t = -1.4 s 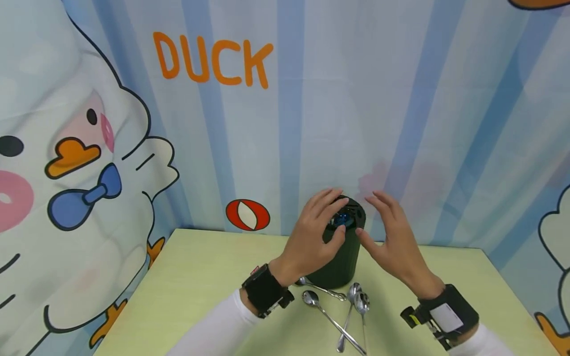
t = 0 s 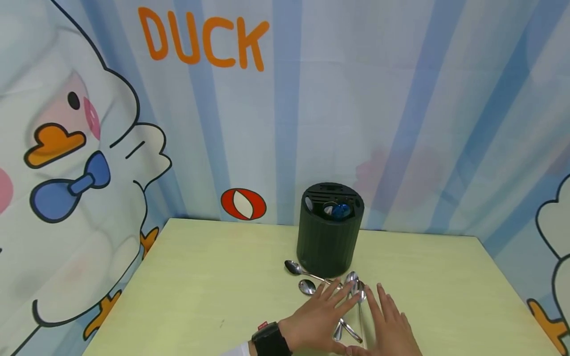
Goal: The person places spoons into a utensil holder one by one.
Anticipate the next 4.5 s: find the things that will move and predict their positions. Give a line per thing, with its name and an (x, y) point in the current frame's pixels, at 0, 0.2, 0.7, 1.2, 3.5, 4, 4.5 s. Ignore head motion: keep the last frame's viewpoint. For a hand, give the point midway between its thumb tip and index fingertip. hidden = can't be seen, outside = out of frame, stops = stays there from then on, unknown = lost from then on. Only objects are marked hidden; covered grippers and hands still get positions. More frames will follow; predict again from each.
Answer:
round-bowled steel spoon with flat handle: (360, 308) (360, 308) (360, 308) (363, 309) (369, 306) (369, 296) (361, 294)
left hand: (350, 311) (355, 318) (360, 326) (363, 330) (369, 303) (363, 283) (358, 286)
right hand: (350, 303) (352, 314) (357, 332) (362, 338) (365, 319) (359, 309) (350, 307)

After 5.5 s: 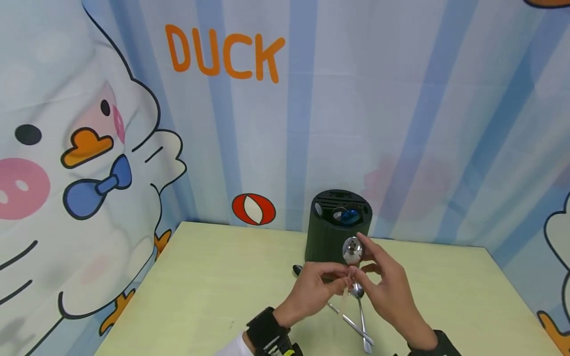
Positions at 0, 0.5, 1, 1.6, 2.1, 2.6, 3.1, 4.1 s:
round-bowled steel spoon with flat handle: (349, 274) (347, 257) (348, 234) (350, 206) (348, 190) (346, 175) (338, 175) (333, 192)
left hand: (347, 269) (344, 257) (345, 235) (345, 209) (342, 192) (340, 179) (336, 177) (331, 195)
right hand: (349, 245) (346, 232) (347, 211) (349, 184) (346, 166) (344, 155) (337, 157) (331, 176)

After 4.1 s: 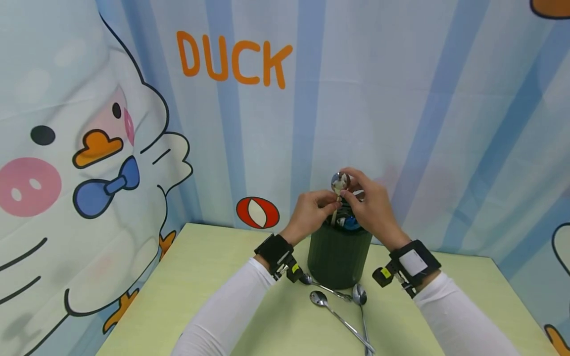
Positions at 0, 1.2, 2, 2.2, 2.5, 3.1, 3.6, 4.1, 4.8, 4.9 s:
round-bowled steel spoon with flat handle: (338, 198) (335, 205) (335, 209) (335, 209) (334, 211) (330, 209) stops
right hand: (336, 181) (332, 198) (331, 207) (331, 207) (329, 209) (331, 202) (338, 211) (351, 253) (347, 297) (347, 302)

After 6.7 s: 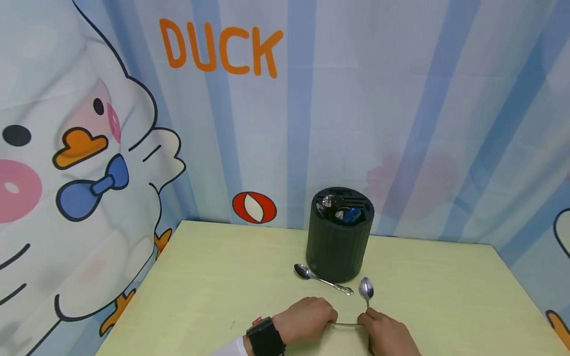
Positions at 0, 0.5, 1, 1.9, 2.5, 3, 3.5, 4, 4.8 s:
round-bowled steel spoon with thin handle: (338, 324) (343, 318) (345, 291) (339, 274) (342, 276) (356, 263) (370, 236) (377, 207) (381, 171)
left hand: (324, 314) (335, 303) (312, 245) (339, 266) (342, 267) (355, 257) (368, 232) (374, 202) (375, 168)
right hand: (356, 318) (358, 312) (357, 295) (336, 290) (347, 265) (359, 231) (369, 208) (377, 180) (380, 147)

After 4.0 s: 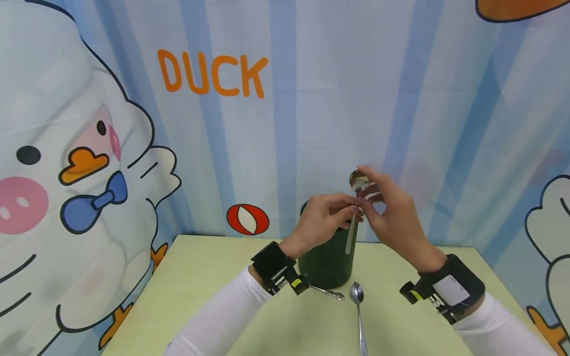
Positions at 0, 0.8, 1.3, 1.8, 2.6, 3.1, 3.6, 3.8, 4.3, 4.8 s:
round-bowled steel spoon with thin handle: (354, 209) (357, 176) (352, 182) (349, 191) (347, 199) (347, 201) (348, 202) (350, 204) (349, 208) (346, 214)
left hand: (353, 205) (354, 174) (349, 177) (345, 187) (345, 194) (341, 189) (342, 191) (341, 193) (344, 199) (342, 205)
right hand: (354, 185) (355, 155) (349, 160) (345, 171) (345, 183) (343, 187) (345, 191) (346, 194) (345, 200) (343, 206)

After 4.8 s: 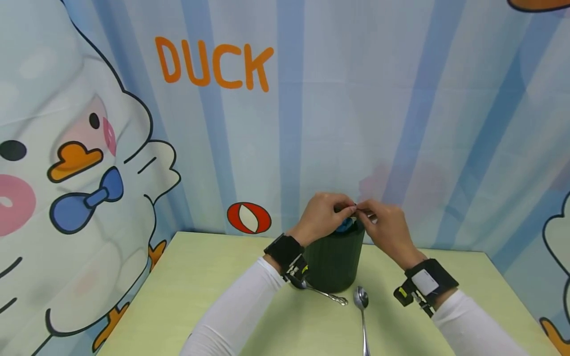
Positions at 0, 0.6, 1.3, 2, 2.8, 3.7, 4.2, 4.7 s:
long oval-bowled steel spoon: (363, 321) (363, 321) (363, 321) (363, 321) (363, 321) (366, 325) (370, 329) (376, 319)
left hand: (349, 207) (349, 214) (350, 217) (330, 234) (352, 309) (359, 313) (363, 319) (373, 306)
right hand: (350, 209) (349, 215) (349, 220) (349, 243) (362, 307) (360, 338) unknown

